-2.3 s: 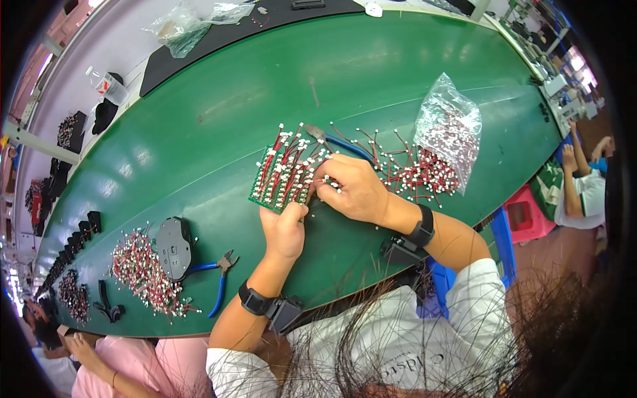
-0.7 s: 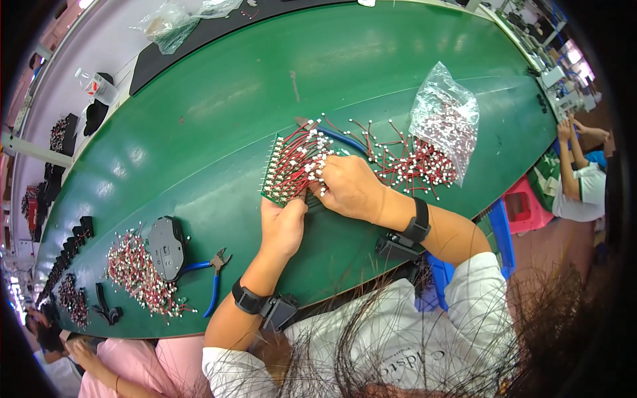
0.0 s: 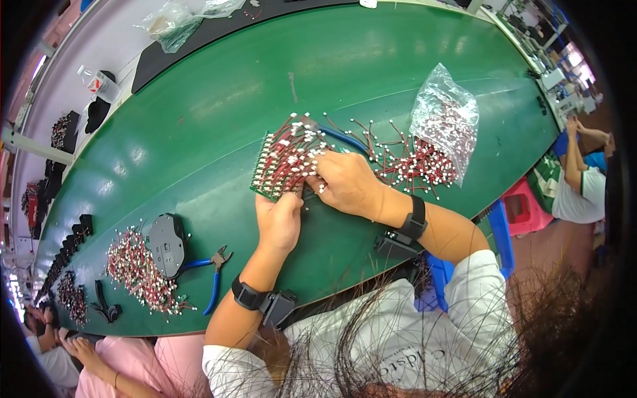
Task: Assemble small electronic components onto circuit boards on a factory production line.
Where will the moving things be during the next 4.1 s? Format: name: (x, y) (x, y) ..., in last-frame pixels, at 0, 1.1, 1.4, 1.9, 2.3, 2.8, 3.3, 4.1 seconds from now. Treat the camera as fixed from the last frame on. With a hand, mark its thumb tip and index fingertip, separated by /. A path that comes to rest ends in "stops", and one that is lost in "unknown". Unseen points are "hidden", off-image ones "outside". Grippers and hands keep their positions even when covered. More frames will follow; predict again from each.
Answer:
green circuit board with red wires: (283, 164) (261, 162) (271, 161) (281, 164) (286, 166) (290, 165) (293, 165) (281, 163)
left hand: (298, 197)/(288, 158) (283, 186)/(269, 156) (290, 190)/(277, 156) (300, 188)/(295, 165) (308, 193)/(304, 167) (310, 194)/(308, 170) (305, 196)/(306, 173) (294, 193)/(291, 165)
right hand: (313, 180)/(317, 173) (314, 186)/(300, 172) (310, 183)/(306, 176) (312, 182)/(306, 172) (316, 183)/(307, 170) (314, 182)/(319, 175) (314, 188)/(315, 177) (312, 184)/(312, 171)

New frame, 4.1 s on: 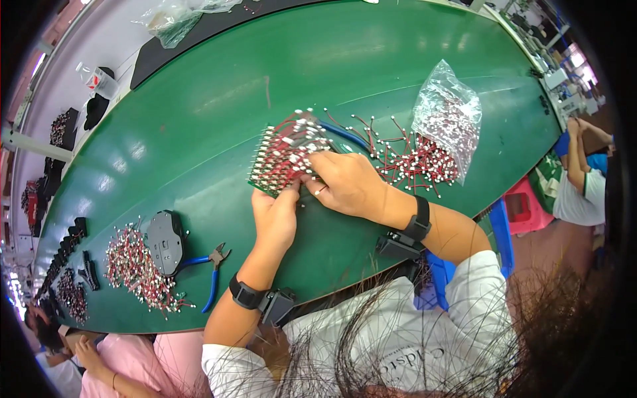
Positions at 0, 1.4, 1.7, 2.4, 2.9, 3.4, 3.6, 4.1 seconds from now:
green circuit board with red wires: (281, 159) (277, 155) (280, 156) (291, 156) stops

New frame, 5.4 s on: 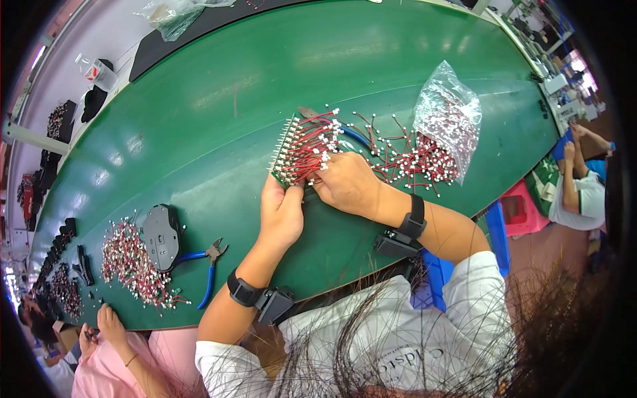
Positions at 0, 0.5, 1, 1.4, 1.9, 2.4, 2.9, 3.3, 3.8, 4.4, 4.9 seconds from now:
green circuit board with red wires: (298, 150) (288, 142) (284, 126) (277, 125) (275, 126) (286, 126) (279, 135) (280, 137) (292, 139) (299, 137) (300, 136)
small bunch of red wires with white connectors: (314, 179) (328, 168) (323, 140) hidden hidden hidden (319, 159) (315, 160) (317, 153) (320, 156) hidden
left hand: (299, 179)/(299, 156) (308, 177)/(301, 151) (304, 158)/(298, 143) (297, 157)/(286, 137) (296, 158)/(285, 136) (307, 157)/(298, 141) (300, 168)/(290, 151) (300, 171)/(290, 152) (305, 174)/(296, 154) stops
right hand: (315, 178)/(309, 169) (321, 167)/(321, 162) (335, 155)/(330, 136) (332, 147)/(328, 150) (332, 142)/(327, 146) (344, 146)/(335, 140) (319, 164)/(316, 158) (317, 163)/(318, 158) (316, 166)/(317, 162) (316, 169)/(316, 164) (317, 166)/(321, 161)

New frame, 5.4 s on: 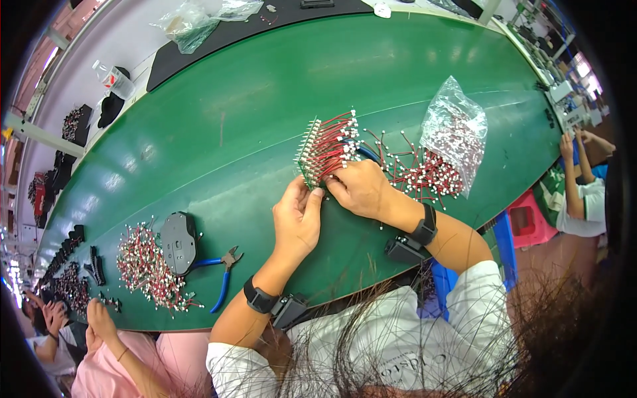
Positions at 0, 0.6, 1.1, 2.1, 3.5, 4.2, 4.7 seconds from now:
green circuit board with red wires: (320, 152) (298, 139) (300, 139) (302, 145) (320, 152) (315, 154) (314, 151)
left hand: (319, 189)/(312, 170) (301, 174)/(298, 154) (299, 173)/(295, 156) (307, 184)/(297, 169) (321, 198)/(311, 178) stops
right hand: (328, 180)/(328, 175) (342, 166)/(346, 167) (341, 163)/(336, 166) (330, 182)/(325, 178) (331, 190)/(339, 186) (328, 190)/(322, 182) (327, 188)/(324, 178)

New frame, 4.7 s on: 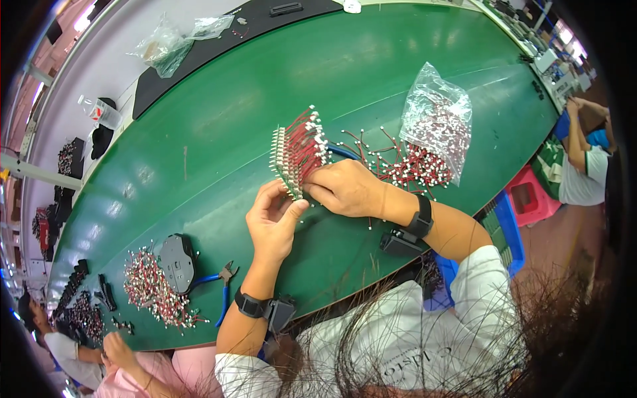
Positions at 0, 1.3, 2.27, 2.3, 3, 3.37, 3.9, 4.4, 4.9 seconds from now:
green circuit board with red wires: (295, 158) (269, 154) (287, 153) (287, 152) (293, 156) (295, 156) (289, 160) (283, 155) (260, 149)
left hand: (305, 203)/(292, 182) (283, 192)/(269, 177) (293, 196)/(281, 179) (295, 196)/(282, 177) (300, 202)/(289, 183) (304, 204)/(291, 185) (301, 206)/(289, 189) (297, 200)/(286, 185) (274, 189)/(264, 179)
right hand: (312, 193)/(308, 184) (318, 188)/(306, 191) (309, 185)/(311, 184) (310, 184)/(312, 183) (312, 193)/(312, 188) (314, 197)/(313, 191) (312, 196)/(312, 188) (310, 187)/(312, 175) (318, 172)/(306, 165)

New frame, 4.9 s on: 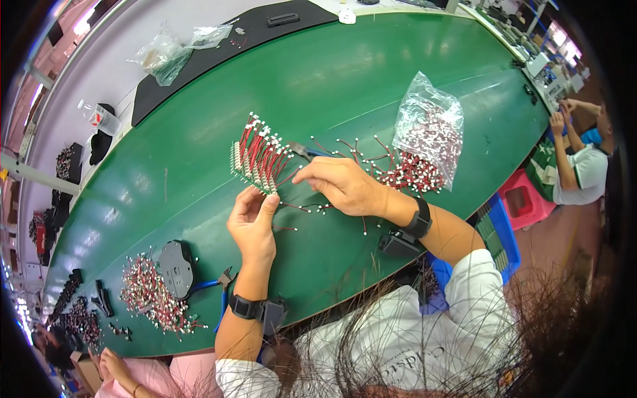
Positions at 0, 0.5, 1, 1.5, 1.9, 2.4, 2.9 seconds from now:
green circuit board with red wires: (258, 158) (279, 163) (277, 166) (282, 169) (284, 169) (284, 171) hidden
left hand: (272, 197)/(261, 187) (292, 208)/(280, 191) (291, 210)/(279, 194) (296, 214)/(280, 197) stops
right hand: (314, 179)/(302, 173) (308, 199)/(305, 192) (307, 204)/(305, 199) (307, 211)/(313, 205) stops

